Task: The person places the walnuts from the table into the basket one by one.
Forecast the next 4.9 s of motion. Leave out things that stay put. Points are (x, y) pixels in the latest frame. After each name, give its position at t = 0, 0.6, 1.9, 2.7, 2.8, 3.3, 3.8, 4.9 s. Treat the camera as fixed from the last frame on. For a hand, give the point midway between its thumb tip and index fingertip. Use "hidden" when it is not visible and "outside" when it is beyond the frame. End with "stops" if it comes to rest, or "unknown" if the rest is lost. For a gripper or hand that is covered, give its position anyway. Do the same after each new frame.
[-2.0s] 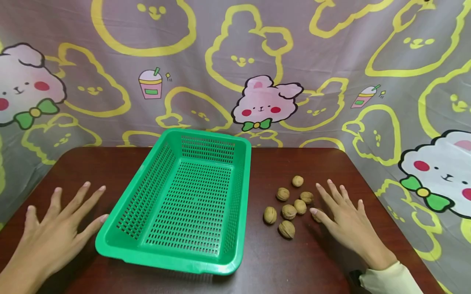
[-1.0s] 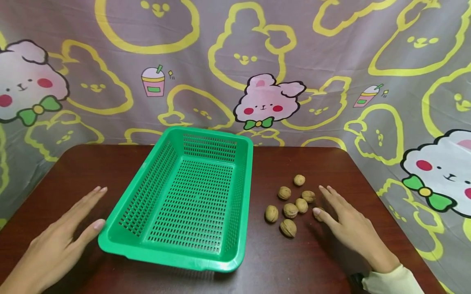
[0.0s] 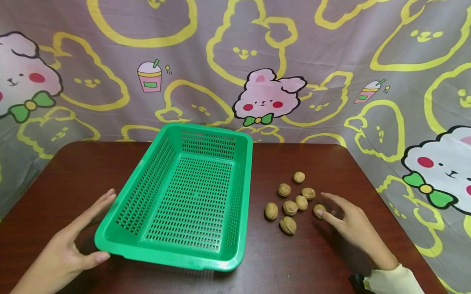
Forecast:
brown walnut: (319, 211) (319, 211) (317, 211) (314, 205) (311, 204) (264, 190) (213, 189) (155, 217)
right hand: (319, 203) (316, 207) (317, 211) (314, 205) (309, 203) (265, 192) (214, 190) (152, 220)

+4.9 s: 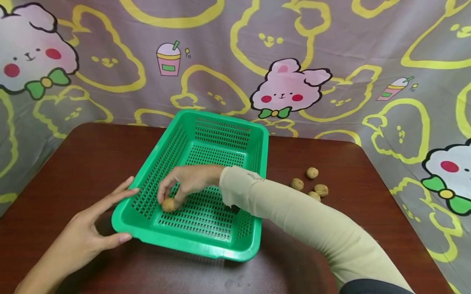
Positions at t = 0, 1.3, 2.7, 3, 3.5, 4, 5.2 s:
brown walnut: (321, 190) (321, 190) (321, 190) (321, 190) (321, 190) (322, 189) (311, 171)
right hand: (166, 207) (176, 195) (325, 181) (330, 185) (324, 188) (321, 189) (310, 170)

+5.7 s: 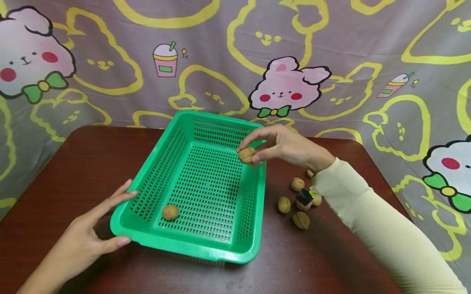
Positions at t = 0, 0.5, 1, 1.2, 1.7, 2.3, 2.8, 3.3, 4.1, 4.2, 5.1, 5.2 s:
brown walnut: (247, 154) (191, 155) (173, 171) (170, 176) (188, 206) (193, 216) stops
right hand: (246, 154) (190, 156) (170, 172) (168, 178) (185, 206) (190, 215) (190, 206) (212, 174) (310, 168) (315, 168) (313, 171) (311, 171)

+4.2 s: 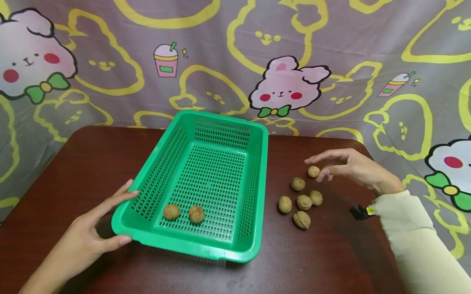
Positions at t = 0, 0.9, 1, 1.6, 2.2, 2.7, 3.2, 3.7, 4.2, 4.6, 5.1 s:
light tan walnut: (313, 171) (313, 171) (313, 172) (313, 172) (312, 167) (297, 151) (238, 137) (186, 142) (178, 174) (175, 187) (175, 192)
right hand: (316, 167) (314, 170) (312, 171) (311, 172) (312, 166) (296, 150) (237, 135) (184, 139) (174, 174) (172, 188) (172, 194)

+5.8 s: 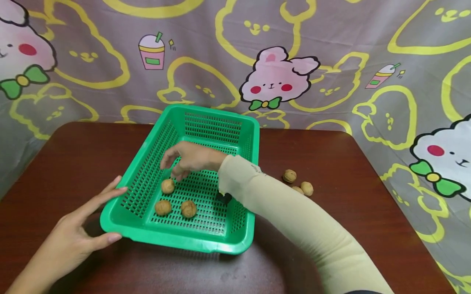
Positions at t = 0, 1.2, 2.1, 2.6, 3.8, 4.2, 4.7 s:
light tan walnut: (307, 189) (307, 189) (307, 188) (310, 178) (188, 132) (172, 143) (185, 176)
right hand: (166, 173) (308, 179) (306, 187) (310, 177) (187, 131) (171, 143) (181, 176)

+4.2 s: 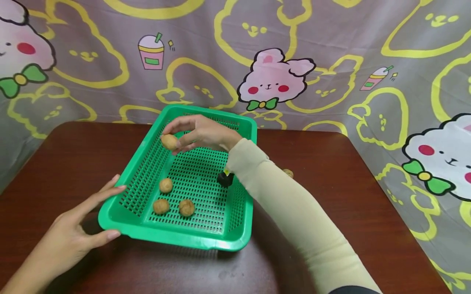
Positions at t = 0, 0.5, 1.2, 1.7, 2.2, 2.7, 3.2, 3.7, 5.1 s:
light tan walnut: (170, 141) (183, 174) (189, 185) stops
brown walnut: (288, 173) (288, 173) (288, 173) (288, 173) (288, 173) (288, 173) (288, 173) (286, 174) (269, 144)
right hand: (169, 141) (179, 174) (185, 184) (183, 173) (236, 139) (292, 161) (293, 170) (286, 173) (268, 142)

